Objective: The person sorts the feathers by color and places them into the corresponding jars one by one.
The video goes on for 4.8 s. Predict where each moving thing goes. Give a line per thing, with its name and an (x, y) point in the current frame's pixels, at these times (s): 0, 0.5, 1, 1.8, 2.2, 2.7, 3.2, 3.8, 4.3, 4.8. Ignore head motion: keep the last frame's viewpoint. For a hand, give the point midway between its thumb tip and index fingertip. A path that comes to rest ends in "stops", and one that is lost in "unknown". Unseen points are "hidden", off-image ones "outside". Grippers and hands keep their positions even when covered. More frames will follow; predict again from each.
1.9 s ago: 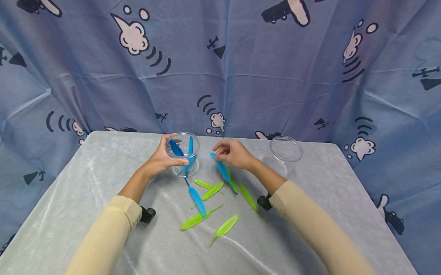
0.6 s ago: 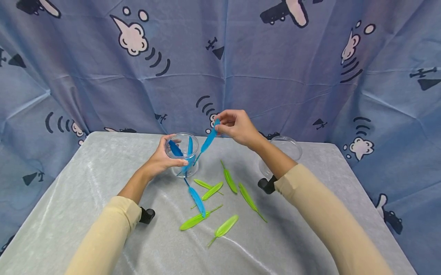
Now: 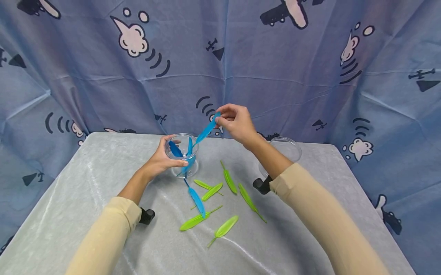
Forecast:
blue feather: (206, 131) (199, 136) (191, 150) (190, 162) stops
right hand: (223, 117) (216, 123) (205, 137) (202, 139) (208, 155) (202, 174) (196, 185) (194, 188) (196, 187) (199, 184)

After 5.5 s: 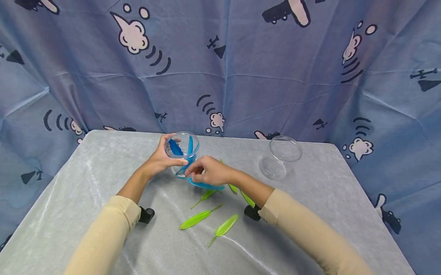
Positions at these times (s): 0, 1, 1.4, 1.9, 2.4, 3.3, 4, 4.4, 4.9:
blue feather: (205, 185) (197, 152) (193, 142) (189, 138) (180, 146) (174, 150) (177, 145) stops
right hand: (197, 178) (198, 136) (199, 126) (200, 124) (190, 138) (186, 145) (207, 132) (254, 122) (291, 135)

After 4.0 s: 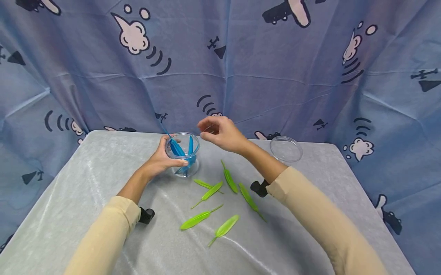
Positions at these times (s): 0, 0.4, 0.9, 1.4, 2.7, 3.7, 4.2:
green feather: (211, 192) (211, 192) (211, 192) (211, 192) (211, 192) (215, 190) (220, 190)
left hand: (189, 147) (189, 147) (187, 144) (183, 141) (225, 177) (219, 189) (225, 183)
right hand: (207, 132) (255, 122) (291, 135) (293, 146) (290, 150) stops

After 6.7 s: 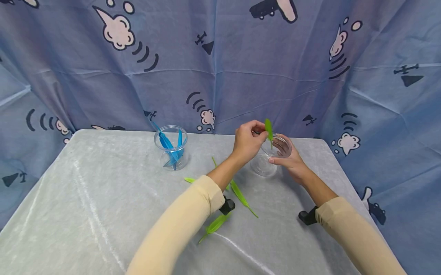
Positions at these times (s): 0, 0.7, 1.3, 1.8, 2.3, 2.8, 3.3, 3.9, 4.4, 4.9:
green feather: (269, 132) (272, 144) (275, 155) stops
green feather: (189, 217) (189, 217) (189, 217) (189, 217) (189, 217) (189, 217) (189, 217) (188, 216) (188, 211) (199, 202)
left hand: (276, 131) (277, 142) (280, 149) (279, 152) (259, 176) (233, 195) (225, 201) (226, 198) (225, 195) (233, 184)

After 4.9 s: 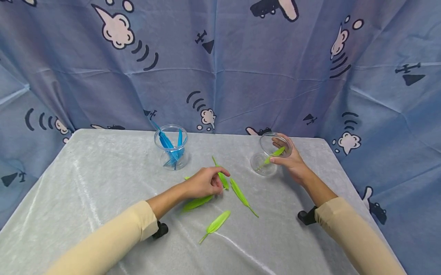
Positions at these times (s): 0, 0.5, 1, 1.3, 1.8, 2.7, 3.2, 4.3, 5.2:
green feather: (200, 202) (212, 183) (233, 168) (246, 155) (259, 138) (270, 144) (269, 151) hidden (273, 157)
left hand: (233, 184) (245, 165) (255, 146) (259, 136) (266, 119) (278, 128) (281, 136) (290, 157) (228, 176)

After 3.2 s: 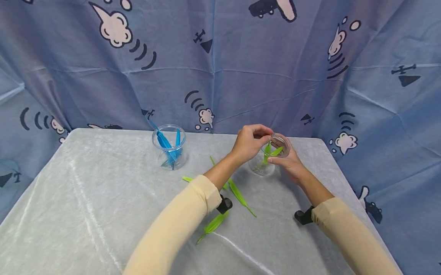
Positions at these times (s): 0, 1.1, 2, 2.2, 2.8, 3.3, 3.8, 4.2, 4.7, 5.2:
green feather: (188, 180) (188, 180) (188, 180) (188, 180) (202, 184) (204, 184) (209, 184) (221, 176) (236, 168) (260, 151)
left hand: (279, 136) (288, 157) (227, 175) (221, 177) (215, 183) (214, 182) (220, 180) (233, 170) (250, 153) (265, 138)

